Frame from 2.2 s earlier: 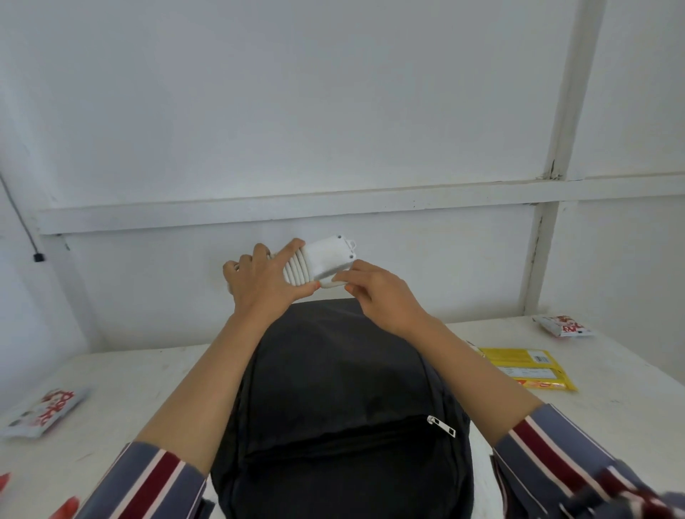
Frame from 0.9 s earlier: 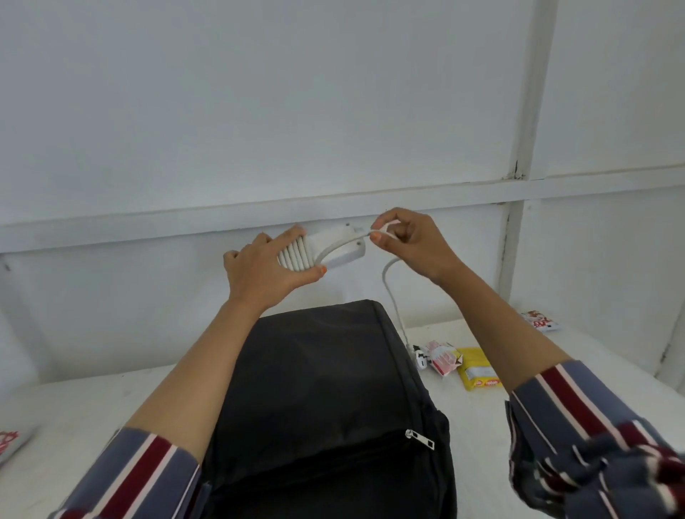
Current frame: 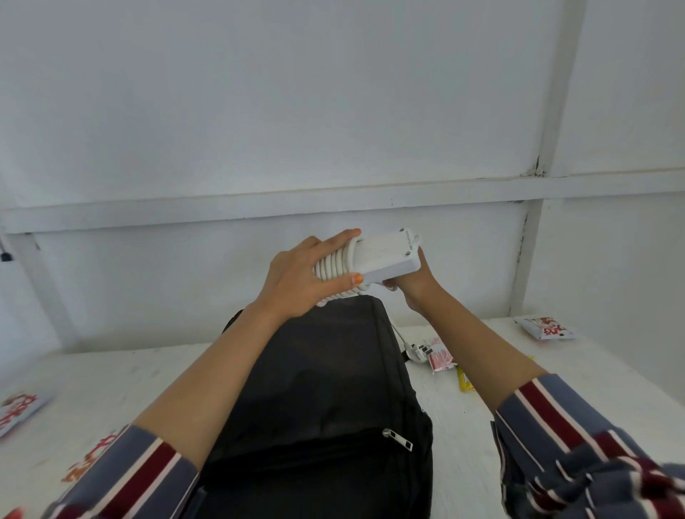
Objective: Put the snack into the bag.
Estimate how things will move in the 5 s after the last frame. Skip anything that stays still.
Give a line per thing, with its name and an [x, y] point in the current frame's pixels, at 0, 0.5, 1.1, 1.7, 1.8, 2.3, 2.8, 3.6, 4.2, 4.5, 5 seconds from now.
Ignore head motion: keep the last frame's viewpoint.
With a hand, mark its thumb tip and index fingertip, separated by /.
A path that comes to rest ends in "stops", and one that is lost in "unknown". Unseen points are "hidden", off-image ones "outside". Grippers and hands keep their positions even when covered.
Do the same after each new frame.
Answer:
white power strip with coiled cord: [348, 262] [339, 257] [309, 214] [291, 179] [285, 178] [262, 197] [322, 256] [334, 271] [328, 267] [298, 228] [303, 249]
left hand: [358, 272]/[355, 227] [359, 278]/[343, 222] [328, 221]/[309, 183] [310, 180]/[280, 149] [308, 180]/[271, 148] [291, 206]/[250, 165] [344, 279]/[332, 226] [360, 297]/[339, 226] [353, 292]/[343, 231] [327, 246]/[301, 192] [329, 263]/[308, 213]
right hand: [383, 260]/[384, 265] [391, 255]/[380, 258] [368, 242]/[360, 254] [360, 216]/[343, 227] [349, 212]/[337, 218] [332, 247]/[342, 248] [319, 208]/[326, 212] [343, 223]/[362, 244] [367, 230]/[351, 249] [380, 281]/[365, 280] [390, 269]/[372, 259]

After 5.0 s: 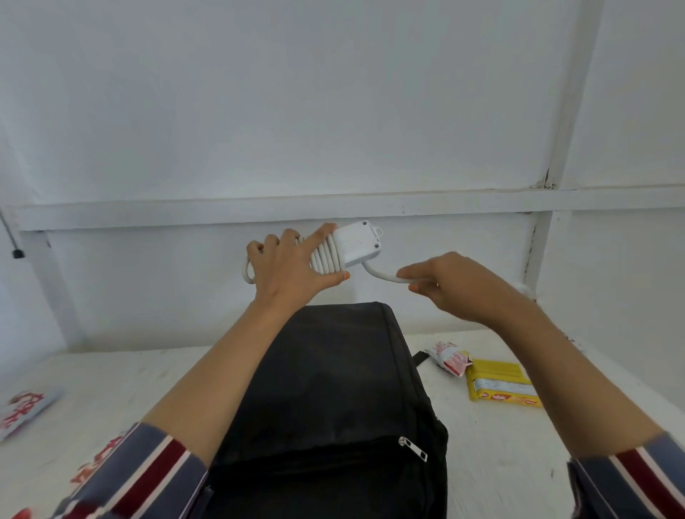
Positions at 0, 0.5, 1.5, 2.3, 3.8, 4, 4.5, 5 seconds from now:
white power strip with coiled cord: [321, 254] [357, 274] [362, 282] [353, 270] [326, 350] [316, 408] outside outside
left hand: [346, 268]/[327, 219] [387, 298]/[366, 248] [379, 299]/[371, 244] [377, 273]/[354, 241] [367, 355]/[361, 285] [363, 416]/[361, 322] outside/[392, 395] [278, 467]/[295, 413]
right hand: [408, 276]/[389, 266] [373, 240]/[359, 237] [397, 260]/[382, 257] [378, 280]/[364, 261] [346, 321]/[390, 298] [344, 360]/[373, 343] [381, 452]/[405, 425] [423, 507]/[444, 488]

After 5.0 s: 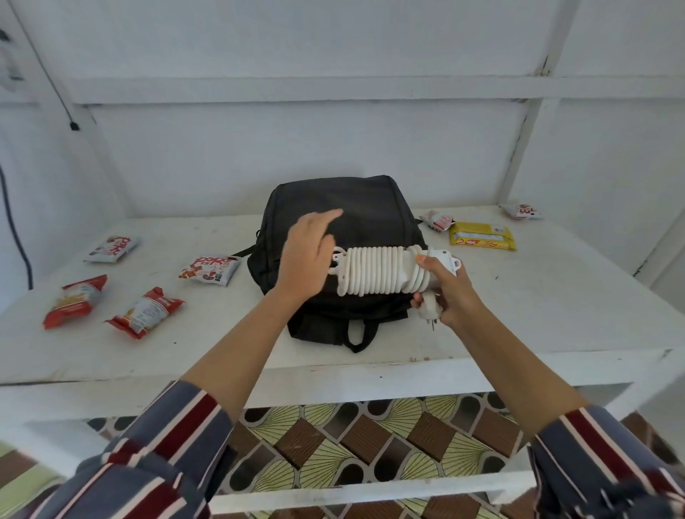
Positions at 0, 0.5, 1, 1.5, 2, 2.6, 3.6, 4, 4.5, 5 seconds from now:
white power strip with coiled cord: [390, 270] [415, 257] [393, 266] [346, 248] [341, 252] [343, 253] [349, 264] [349, 264] [349, 264] [360, 247]
left hand: [330, 236]/[337, 213] [332, 274]/[354, 259] [327, 210]/[349, 212] [345, 209]/[356, 188] [347, 205]/[355, 180] [346, 206]/[355, 184] [358, 245]/[364, 236] [347, 305]/[361, 291] [346, 229]/[346, 192] [376, 266]/[374, 245]
right hand: [414, 258]/[427, 258] [448, 248]/[452, 257] [423, 251]/[425, 263] [371, 238]/[385, 243] [369, 238]/[384, 245] [375, 234]/[400, 252] [431, 265]/[422, 255] [426, 286]/[419, 271] [409, 249]/[413, 224] [416, 237]/[407, 206]

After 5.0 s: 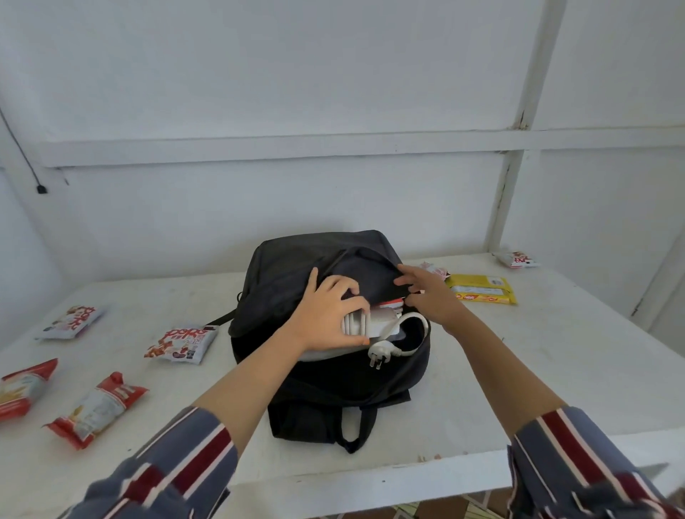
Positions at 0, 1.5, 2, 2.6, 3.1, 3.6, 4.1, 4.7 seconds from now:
left hand: [370, 341]/[366, 314] [341, 344]/[368, 293] [334, 352]/[355, 298] [347, 344]/[353, 301] [347, 350]/[358, 291] [346, 347]/[355, 299] [348, 347]/[351, 305] [356, 342]/[350, 305]
right hand: [412, 302]/[399, 267] [396, 311]/[391, 303] [370, 326]/[382, 299] [370, 337]/[381, 300] [380, 343]/[382, 296] [382, 342]/[381, 292] [380, 342]/[381, 291] [376, 319]/[373, 295]

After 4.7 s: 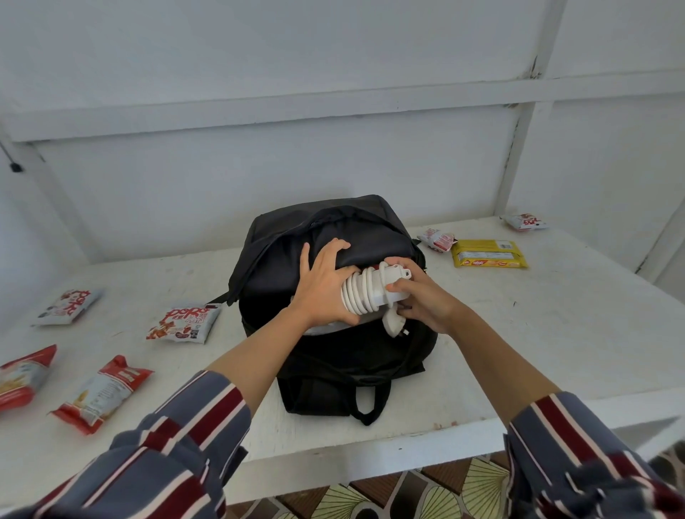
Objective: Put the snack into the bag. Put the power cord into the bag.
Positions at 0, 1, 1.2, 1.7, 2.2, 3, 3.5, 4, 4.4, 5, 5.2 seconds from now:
white power strip with coiled cord: [360, 292] [357, 286] [359, 286] [361, 289] [365, 290] [345, 310] [345, 310] hidden hidden hidden hidden
left hand: [365, 313]/[357, 276] [385, 301]/[363, 267] [386, 302]/[365, 267] [385, 302]/[370, 268] [391, 297]/[375, 267] [346, 246]/[352, 239] [272, 216]/[286, 212] [312, 327]/[314, 308] [282, 310]/[284, 291] [146, 349]/[137, 320] [143, 384]/[121, 332]
right hand: [386, 289]/[381, 264] [373, 292]/[382, 268] [373, 305]/[394, 269] [374, 324]/[399, 288] [374, 316]/[400, 277] [397, 288]/[415, 271] [453, 268]/[413, 243] [451, 311]/[414, 305] [397, 285]/[382, 268] [196, 320]/[187, 285] [169, 345]/[168, 302]

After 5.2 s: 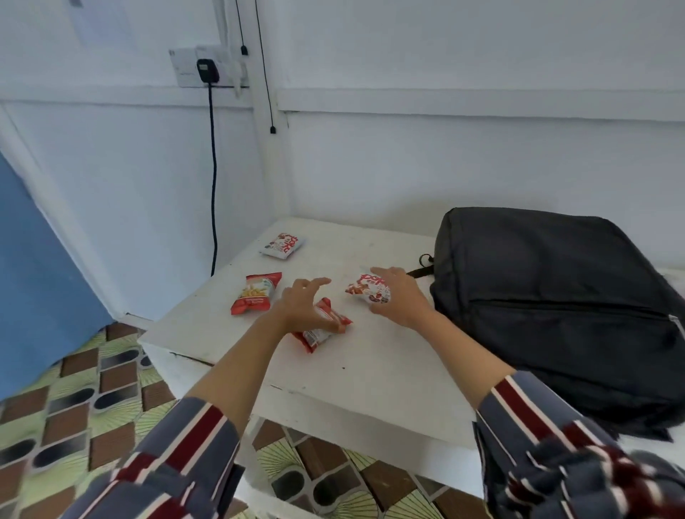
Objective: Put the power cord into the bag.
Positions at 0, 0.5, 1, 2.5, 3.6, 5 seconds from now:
white Poko snack packet: [369, 288] [365, 289] [444, 230] [622, 286] [561, 285] [564, 274]
red and silver snack packet: [321, 326] [316, 302] [387, 253] [633, 255] [633, 255] [648, 238]
left hand: [345, 329]/[330, 279] [320, 318]/[331, 274] [391, 272]/[395, 228] [534, 307]/[543, 300] [544, 251]/[564, 254] [538, 255]/[559, 258]
right hand: [369, 304]/[372, 266] [364, 297]/[360, 279] [437, 244]/[441, 218] [610, 303]/[611, 270] [572, 298]/[563, 284] [618, 253]/[633, 228]

